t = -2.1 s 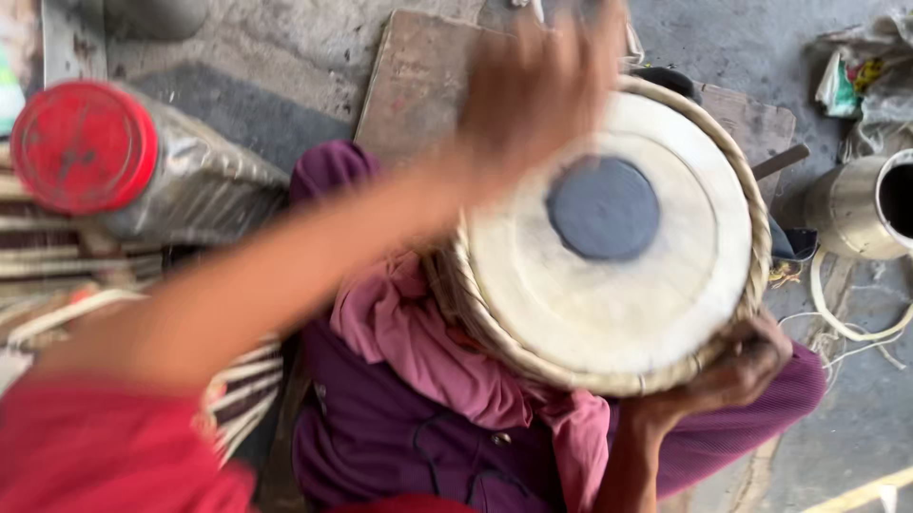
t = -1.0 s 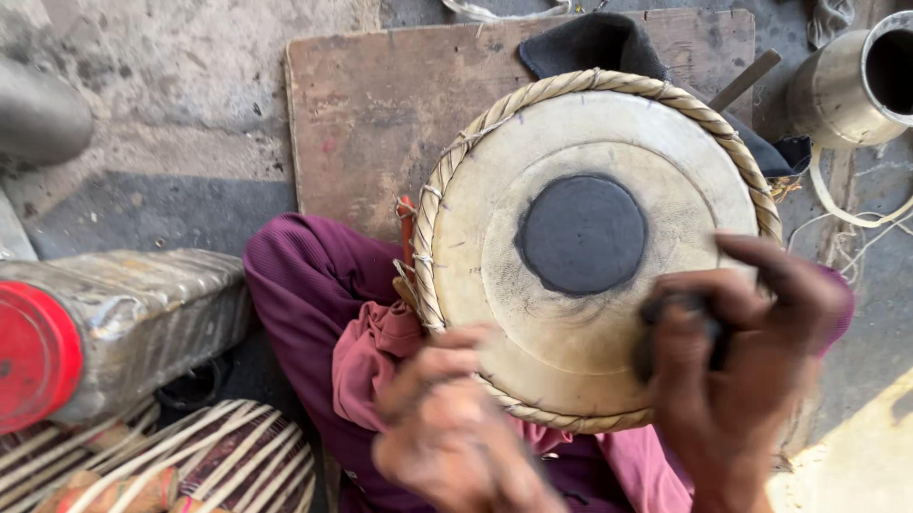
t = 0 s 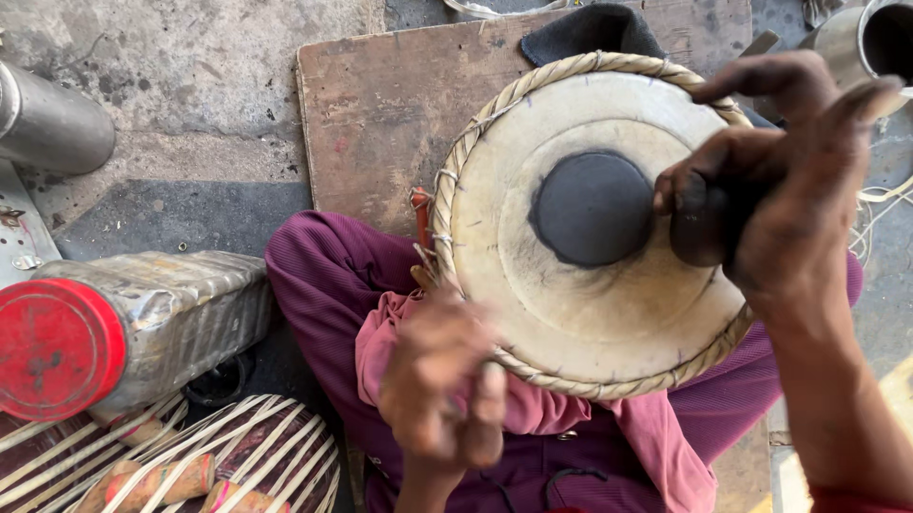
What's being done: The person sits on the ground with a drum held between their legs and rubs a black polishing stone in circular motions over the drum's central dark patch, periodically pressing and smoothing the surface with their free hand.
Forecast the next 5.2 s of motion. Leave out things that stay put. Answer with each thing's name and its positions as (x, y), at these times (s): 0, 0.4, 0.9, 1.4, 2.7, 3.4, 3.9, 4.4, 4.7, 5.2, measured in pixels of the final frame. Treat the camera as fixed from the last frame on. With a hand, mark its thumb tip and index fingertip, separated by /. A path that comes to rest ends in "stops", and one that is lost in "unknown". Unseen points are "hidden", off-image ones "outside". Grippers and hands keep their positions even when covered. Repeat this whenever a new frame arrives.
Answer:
tabla drum with dark central patch: (599, 228) (643, 202) (686, 197) (712, 175) (714, 135) (695, 136) (659, 187) (600, 221) stops
black polishing stone: (705, 222) (628, 186) (705, 132) (790, 73) (681, 125) (757, 119) (753, 48) (610, 226) (532, 321) hidden
left hand: (523, 367)/(511, 331) (560, 311)/(487, 240) (637, 275)/(584, 207) (714, 247)/(649, 194) (643, 177)/(580, 126) (647, 182)/(594, 94) (526, 279)/(471, 234) (541, 321)/(469, 286) (568, 313)/(507, 297) (539, 131)/(526, 105)
right hand: (886, 95)/(728, 118) (669, 82)/(676, 69) (778, 13)/(764, 39) (757, 68)/(800, 86) (730, 47)/(759, 75) (736, 113)/(762, 154) (722, 27)/(763, 62) (643, 67)/(644, 99) (758, 105)/(746, 85) (823, 63)/(783, 27)

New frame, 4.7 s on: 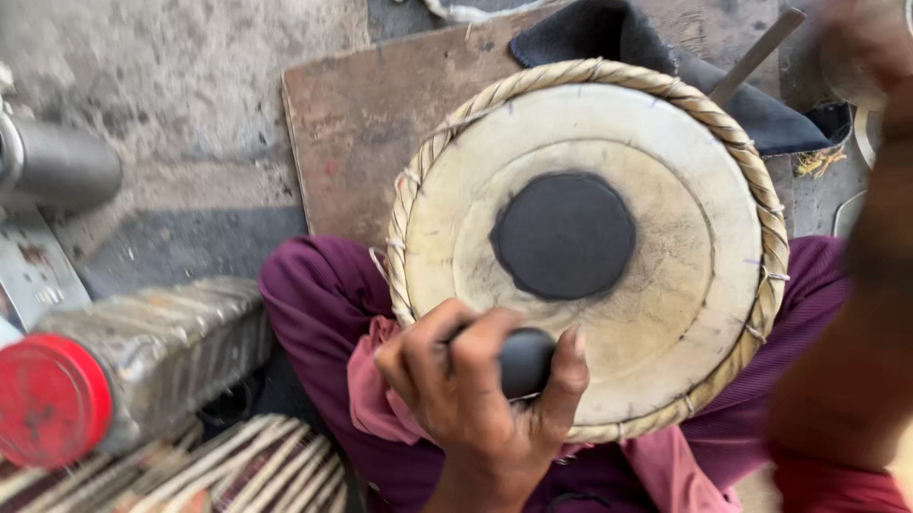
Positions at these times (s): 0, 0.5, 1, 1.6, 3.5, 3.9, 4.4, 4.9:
tabla drum with dark central patch: (588, 249) (588, 249) (575, 250) (558, 265) (499, 263) (476, 325) hidden (462, 343)
left hand: (560, 352)/(493, 336) (515, 160)/(497, 135) (622, 119)/(615, 102) (547, 36)/(536, 22) (521, 9)/(512, 10) (523, 21)/(514, 23) (657, 108)/(645, 108) outside
right hand: (776, 105)/(762, 80) (856, 50)/(808, 6) (729, 82)/(640, 82) (768, 146)/(722, 83) (680, 123)/(637, 74) (718, 136)/(652, 94) (771, 164)/(702, 107) (746, 139)/(686, 86)

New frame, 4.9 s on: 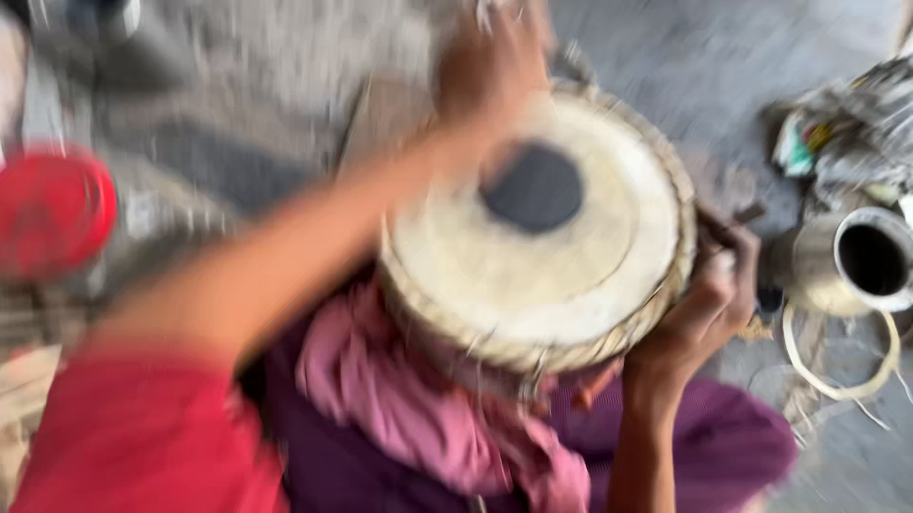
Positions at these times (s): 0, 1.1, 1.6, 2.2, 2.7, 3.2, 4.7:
tabla drum with dark central patch: (536, 235) (575, 283) (578, 278) (578, 278) (578, 278) (578, 278) (617, 246)
black polishing stone: hidden (414, 128) hidden hidden (439, 189) stops
black polishing stone: hidden hidden hidden (816, 478) outside outside (685, 234)
left hand: (589, 75)/(583, 79) (386, 66)/(400, 100) (466, 179)/(452, 174) (450, 153)/(443, 149) (689, 504)/(720, 448) outside/(680, 492) (567, 291)/(564, 206)
right hand: (730, 248)/(696, 204) (685, 371)/(686, 362) (696, 386)/(700, 372) outside/(821, 438) (866, 481)/(817, 422) outside/(849, 449) (734, 177)/(786, 135)

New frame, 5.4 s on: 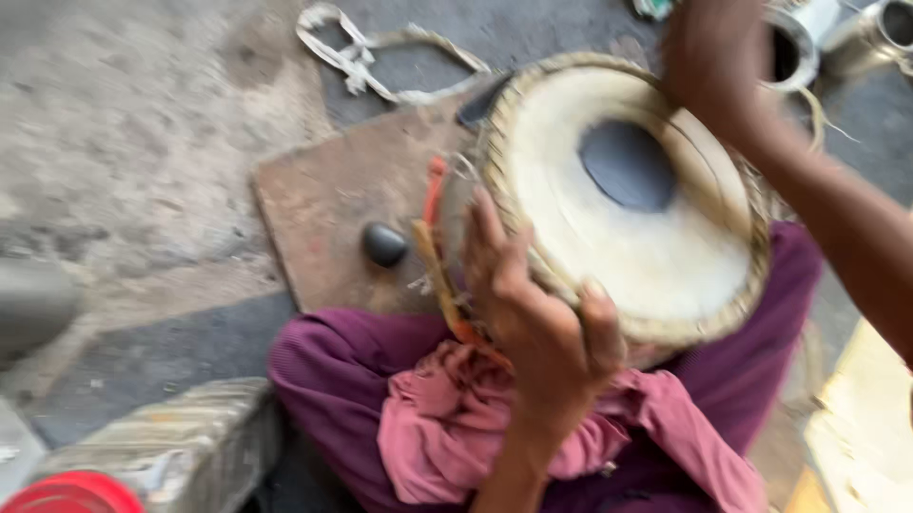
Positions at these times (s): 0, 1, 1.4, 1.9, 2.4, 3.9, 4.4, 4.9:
tabla drum with dark central patch: (616, 207) (618, 184) (615, 176) (616, 179) (616, 177) (599, 235) (579, 261) (579, 261)
black polishing stone: hidden hidden (611, 200) (613, 169) hidden hidden (522, 312) (535, 310)
left hand: (601, 258)/(535, 199) (601, 248)/(543, 205) (585, 247)/(522, 207) (596, 234)/(538, 198) (608, 224)/(548, 187) (565, 353)/(501, 337) (575, 317)/(477, 275) (592, 302)/(571, 302)
right hand: (645, 71)/(681, 36) (699, 26)/(724, 24) (642, 115)/(663, 112) (652, 90)/(670, 92) (652, 73)/(672, 76) (588, 25)/(595, 46) (542, 209)/(518, 121) (688, 85)/(641, 76)

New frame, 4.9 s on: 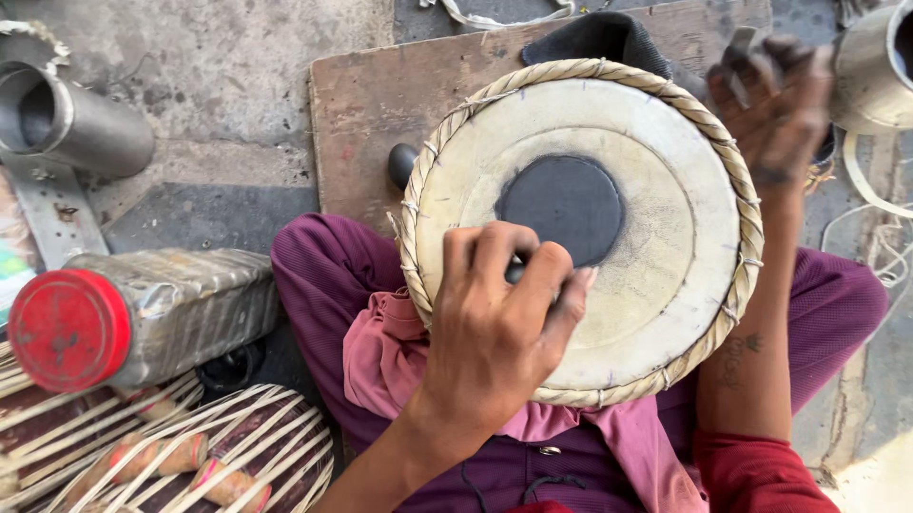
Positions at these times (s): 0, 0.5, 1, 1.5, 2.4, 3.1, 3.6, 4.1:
tabla drum with dark central patch: (581, 232) (581, 232) (581, 232) (581, 232) (520, 220) (498, 200) (496, 183) (513, 192)
black polishing stone: (402, 165) (409, 159) (413, 155) (416, 153) (515, 120) hidden hidden hidden
left hand: (581, 278)/(556, 271) (559, 271)/(529, 283) (351, 160)/(358, 165) (418, 163)/(385, 143) (505, 103)/(506, 69) (557, 115)/(586, 100) (586, 109)/(616, 100) (510, 17)/outside
right hand: (828, 65)/(773, 44) (807, 73)/(778, 81) (771, 194)/(793, 186) (764, 173)/(791, 177) (668, 200)/(664, 136) (666, 182)/(651, 114) (678, 150)/(646, 126) (712, 132)/(660, 119)

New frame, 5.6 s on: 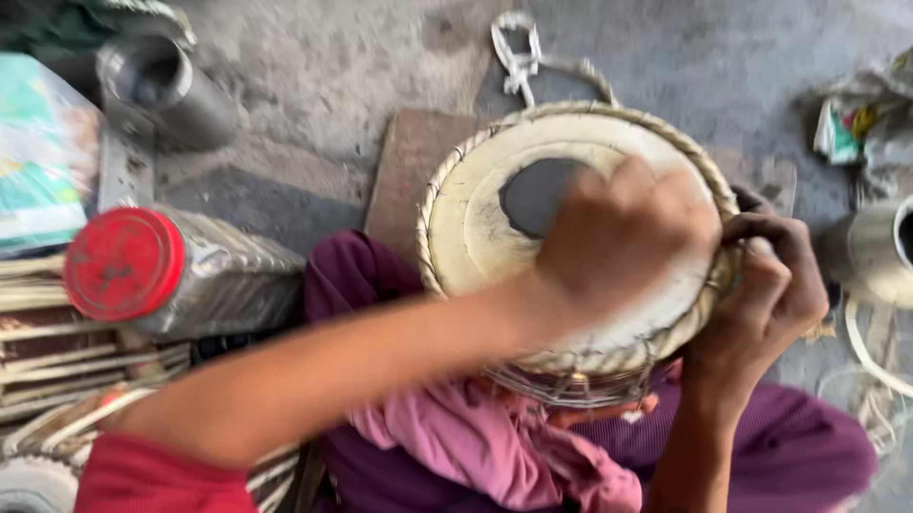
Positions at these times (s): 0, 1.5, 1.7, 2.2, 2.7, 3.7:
tabla drum with dark central patch: (578, 254) (596, 262) (599, 266) (583, 246) (639, 316) (626, 306)
left hand: (649, 211)/(670, 219) (585, 104)/(598, 108) (667, 227)/(678, 242) (649, 196)/(660, 212) (601, 236)/(596, 235) (532, 360)/(486, 281)
right hand: (773, 262)/(740, 249) (805, 273)/(748, 260) (815, 271)/(763, 259) (804, 247)/(747, 241) (863, 297)/(835, 296) (876, 282)/(772, 249)

